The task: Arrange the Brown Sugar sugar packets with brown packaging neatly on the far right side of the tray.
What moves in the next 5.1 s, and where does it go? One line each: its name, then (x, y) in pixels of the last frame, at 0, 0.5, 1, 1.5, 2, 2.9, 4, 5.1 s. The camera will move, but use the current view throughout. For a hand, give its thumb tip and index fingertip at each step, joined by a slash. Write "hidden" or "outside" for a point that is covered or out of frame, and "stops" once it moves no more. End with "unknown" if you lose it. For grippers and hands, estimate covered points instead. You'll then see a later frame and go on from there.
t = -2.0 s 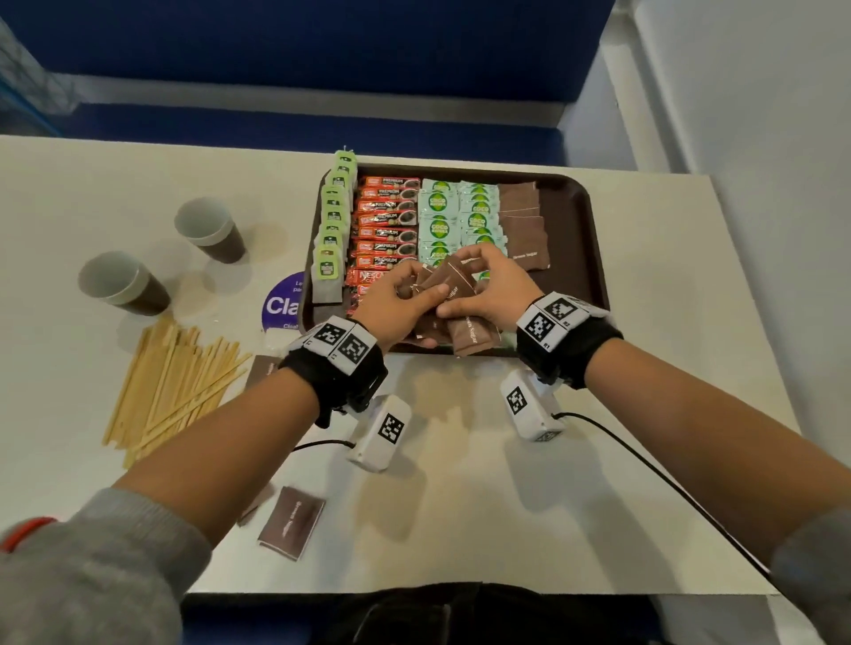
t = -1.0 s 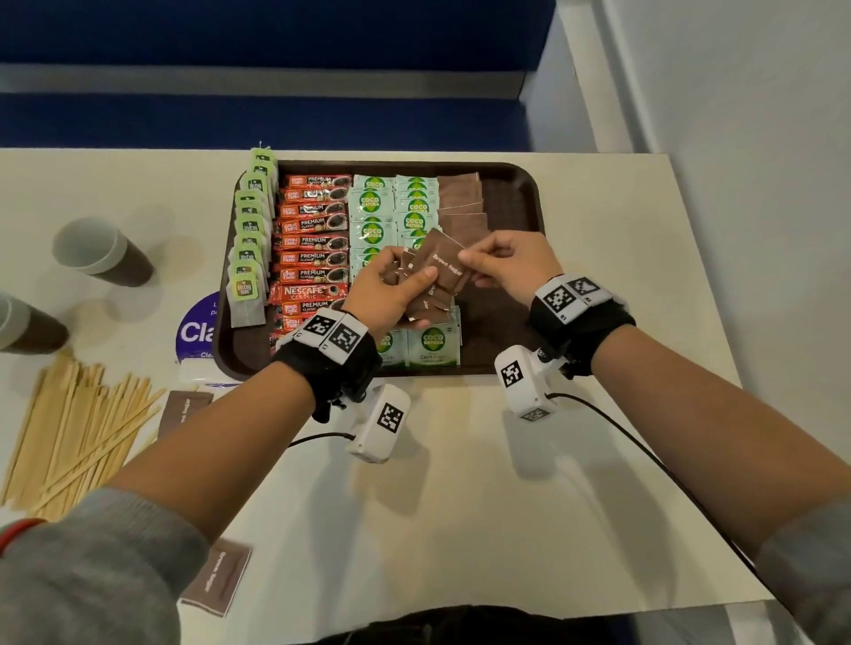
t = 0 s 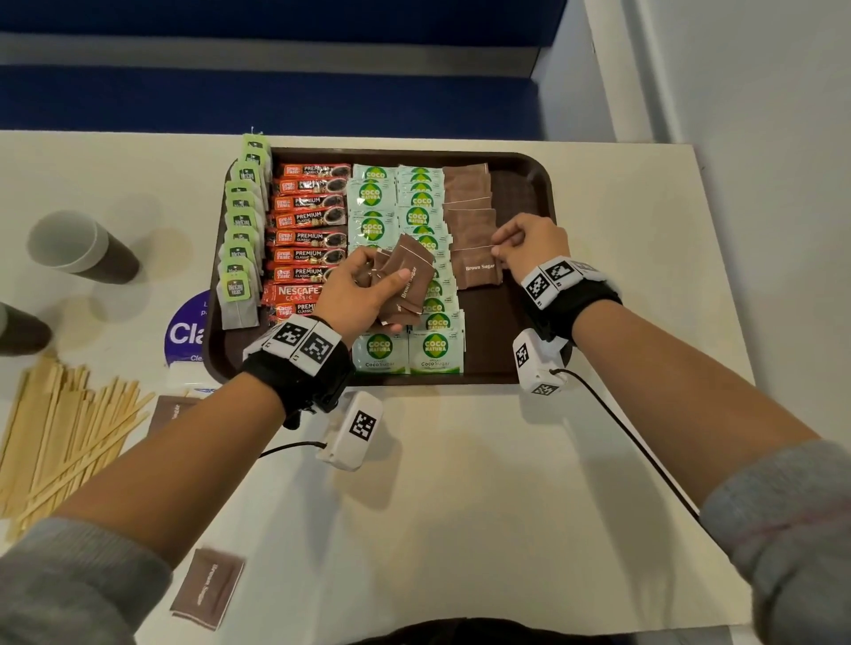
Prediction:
brown sugar packet: hidden (422, 266) (428, 269) (492, 264) (477, 276) hidden hidden hidden
brown sugar packet: hidden hidden hidden (409, 243) (416, 247) (439, 258) (482, 278) hidden
left hand: (406, 270)/(393, 267) (420, 266)/(407, 265) (412, 242)/(408, 259) (393, 238)/(388, 252) (397, 242)/(394, 257) (420, 254)/(415, 263) (420, 255)/(418, 256) (441, 268)/(425, 257)
right hand: (496, 247)/(494, 242) (440, 233)/(446, 236) (434, 261)/(435, 218) (509, 259)/(505, 251) (494, 276)/(500, 272) (430, 270)/(434, 253) (498, 266)/(491, 256) (427, 294)/(443, 285)

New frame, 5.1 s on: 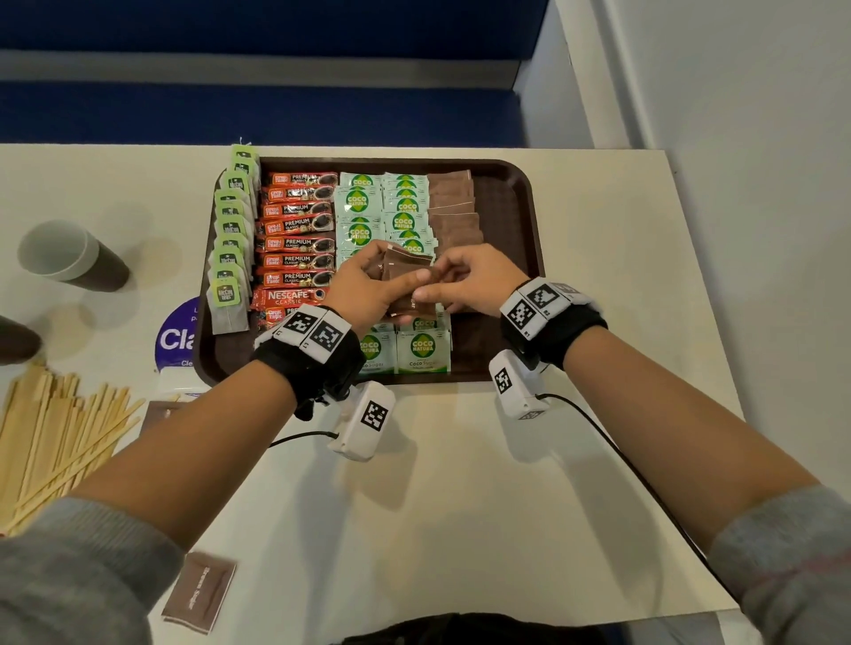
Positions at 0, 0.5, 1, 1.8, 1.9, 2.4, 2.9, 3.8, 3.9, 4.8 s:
brown sugar packet: (411, 281) (436, 260) (466, 270) (470, 309) (473, 312) (473, 312) (473, 312) hidden hidden hidden
brown sugar packet: hidden hidden hidden hidden hidden (436, 288) (445, 263) (472, 319) stops
left hand: (426, 269)/(410, 259) (415, 254)/(413, 262) (411, 262)/(412, 261) (411, 277)/(412, 265) (417, 280)/(413, 264) (422, 262)/(417, 265) (422, 262)/(419, 264) (411, 264)/(412, 266) (412, 265)/(413, 267) (415, 287)/(424, 268)
right hand: (413, 294)/(428, 286) (448, 256)/(451, 252) (479, 265)/(475, 256) (480, 291)/(496, 283) (475, 275)/(493, 272) (441, 266)/(437, 262) (448, 270)/(449, 261) (478, 315)/(486, 300) (475, 315)/(488, 301) (457, 266)/(459, 265)

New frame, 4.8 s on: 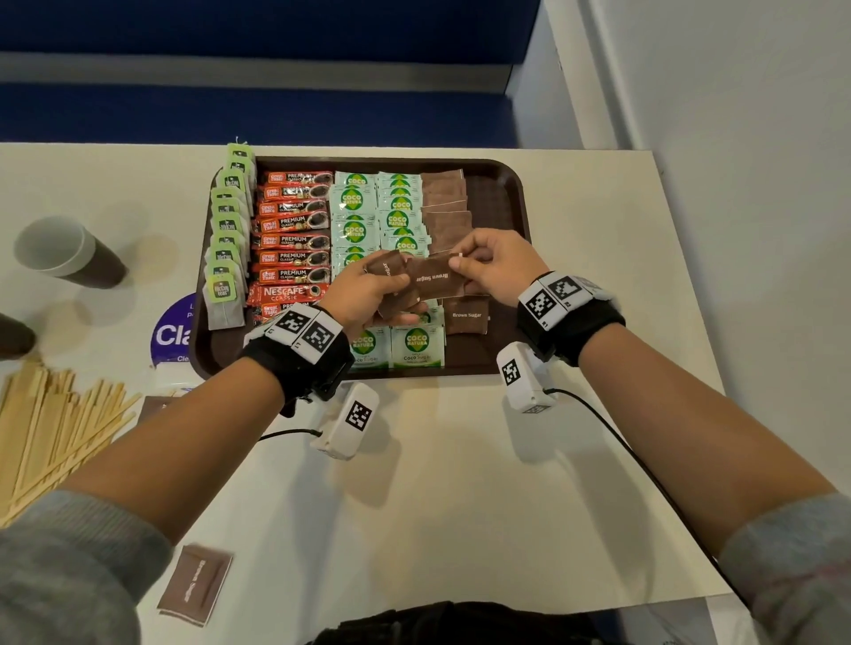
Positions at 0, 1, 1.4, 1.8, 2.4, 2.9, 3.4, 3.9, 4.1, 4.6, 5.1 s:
stack of brown sugar packets: (394, 282) (391, 281) (389, 278) (399, 282) (420, 285) (474, 341) stops
brown sugar packet: (435, 277) (466, 289) (468, 328) (466, 324) (467, 330) hidden hidden hidden hidden hidden hidden
bunch of brown sugar packets: (194, 584) (194, 584) (194, 584) (194, 584) (194, 584) (194, 584) (194, 584) (194, 584) (194, 584) (194, 584) (175, 564)
left hand: (409, 282)/(418, 263) (405, 260)/(401, 259) (406, 266)/(399, 264) (420, 290)/(414, 280) (435, 311)/(429, 299) (445, 310)/(445, 304) (444, 322)/(446, 310) (328, 372)/(317, 338) (205, 417)/(184, 371) (174, 454)/(172, 394) (119, 481)/(114, 451)
right hand: (450, 262)/(451, 261) (474, 282)/(465, 268) (471, 322)/(472, 309) (466, 318)/(477, 303) (433, 284)/(437, 272) (482, 330)/(482, 324) (473, 324)/(484, 316) (343, 354)/(352, 340) (230, 446)/(239, 413) (217, 593)/(99, 572) (188, 564)/(131, 540)

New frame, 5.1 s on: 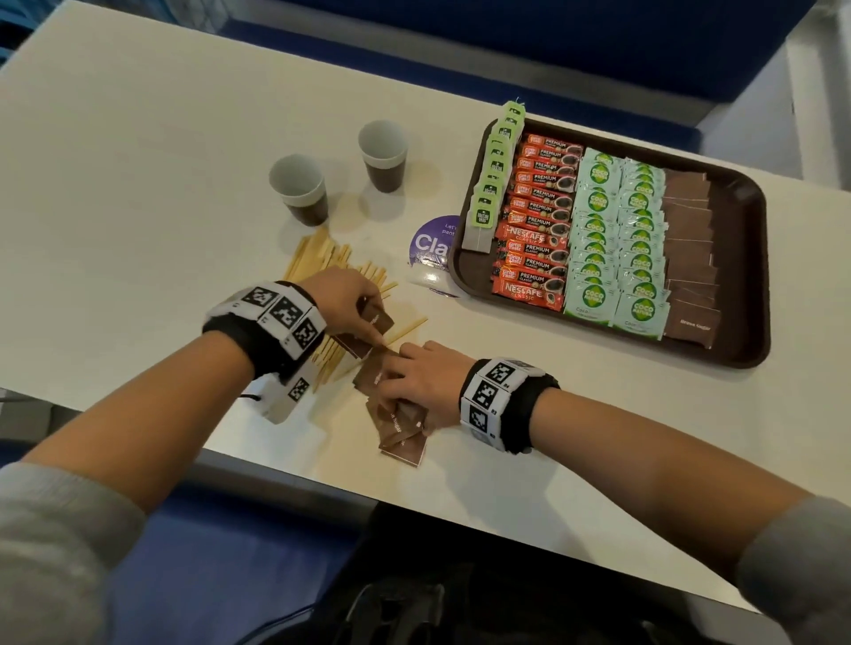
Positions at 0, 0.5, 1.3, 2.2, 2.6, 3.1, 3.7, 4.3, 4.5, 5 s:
bunch of brown sugar packets: (399, 426) (397, 408) (397, 399) (391, 409) (459, 345) (587, 312) (620, 289) (642, 279) (664, 267) (672, 211)
brown sugar packet: hidden (426, 424) (423, 399) (465, 337) (531, 305) (646, 302) (700, 327) (687, 330) stops
left hand: (386, 341)/(379, 318) (389, 387)/(396, 347) (390, 381)/(395, 339) (396, 415)/(402, 387) (466, 343)/(457, 331) (618, 298)/(597, 286) (651, 270)/(619, 269) (675, 269)/(647, 262) (693, 254)/(674, 250) (700, 194)/(688, 188)
right hand: (417, 427)/(375, 393) (428, 382)/(412, 379) (430, 422)/(411, 368) (462, 332)/(468, 314) (524, 309)/(530, 293) (642, 303)/(644, 273) (719, 319)/(711, 308) (714, 284)/(716, 243) (711, 250)/(704, 207) (716, 199)/(733, 180)

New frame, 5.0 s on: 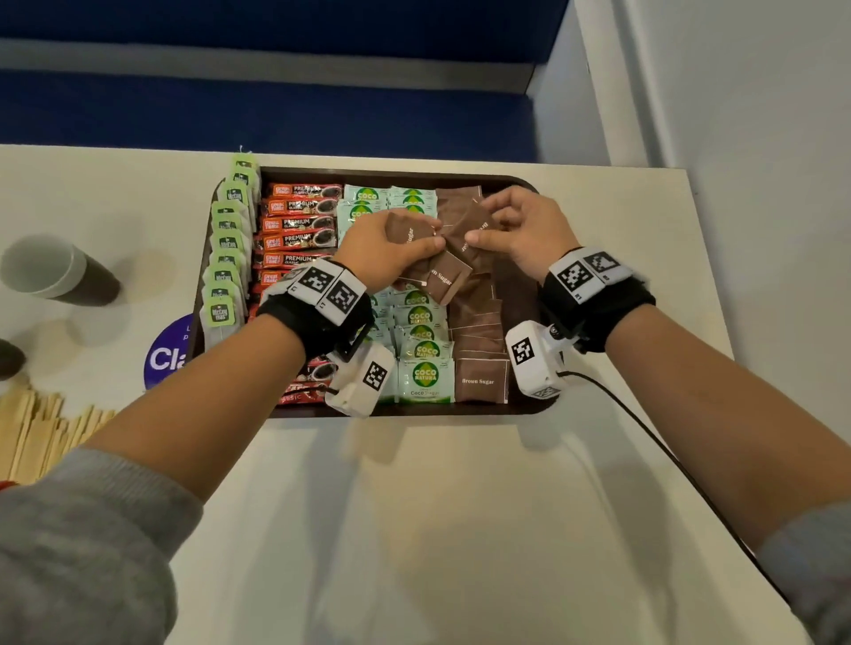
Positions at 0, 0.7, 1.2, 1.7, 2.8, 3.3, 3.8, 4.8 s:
bunch of brown sugar packets: (428, 255) (427, 220) (403, 218) (409, 217) (394, 212) (400, 217) (413, 213) (404, 222)
brown sugar packet: (468, 226) (455, 195) (461, 194) (458, 197) hidden hidden hidden hidden
brown sugar packet: (444, 275) (444, 233) (421, 230) (428, 229) (460, 195) (459, 207) hidden hidden
brown sugar packet: hidden hidden hidden hidden hidden hidden (425, 201) (460, 212)
left hand: (442, 238)/(435, 227) (435, 193)/(423, 197) (413, 194)/(403, 196) (419, 196)/(410, 197) (414, 203)/(412, 190) (419, 208)/(410, 192) (439, 221)/(415, 193) (424, 212)/(411, 197)
right hand: (463, 238)/(477, 211) (469, 198)/(472, 185) (473, 179)/(467, 173) (474, 191)/(471, 177) (469, 179)/(468, 186) (463, 196)/(472, 187) (417, 200)/(429, 200) (477, 203)/(481, 203)

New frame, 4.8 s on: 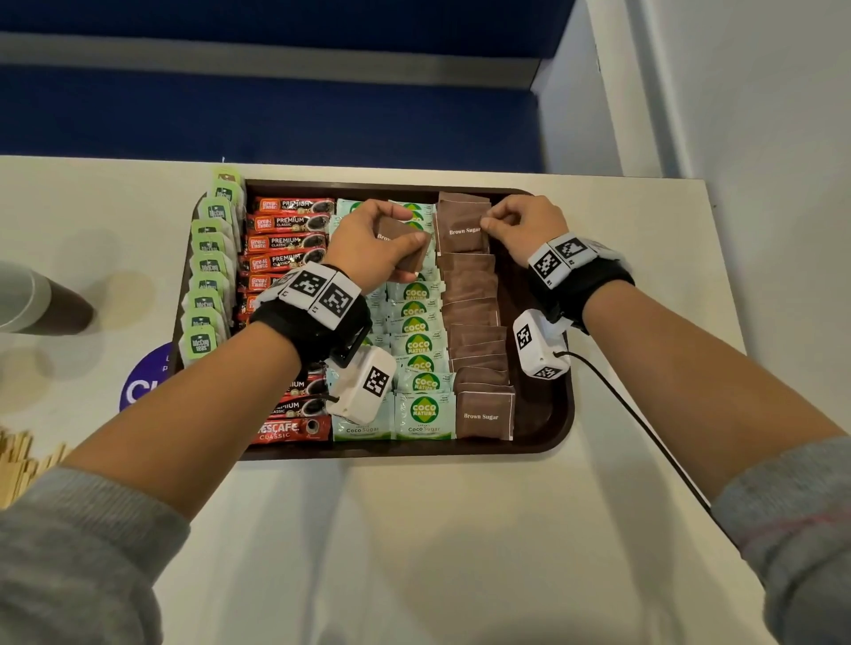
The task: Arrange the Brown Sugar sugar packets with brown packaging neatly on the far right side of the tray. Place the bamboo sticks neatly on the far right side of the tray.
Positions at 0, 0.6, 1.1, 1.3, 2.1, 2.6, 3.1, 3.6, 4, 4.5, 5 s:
bunch of bamboo sticks: (20, 460) (20, 460) (20, 460) (20, 460) (20, 460) (20, 460) (20, 460) (122, 476) (126, 470) (161, 448) (147, 444)
bunch of brown sugar packets: (402, 243) (407, 242) (427, 246) (436, 241) (470, 252) stops
left hand: (424, 232)/(410, 216) (415, 239)/(403, 210) (453, 266)/(425, 209) (450, 244)/(438, 232) (448, 240)/(441, 218) (444, 244)/(443, 222) (313, 347)/(303, 325) (76, 500)/outside (77, 561)/outside (68, 511)/(59, 485) (41, 489)/(64, 479)
right hand: (481, 219)/(485, 219) (489, 225)/(498, 226) (418, 238)/(413, 221) (438, 228)/(427, 212) (481, 243)/(483, 231) (482, 235)/(493, 222) (282, 330)/(289, 314) (82, 593)/(84, 516) (98, 546)/(105, 520) (72, 515)/(74, 479) outside/(40, 476)

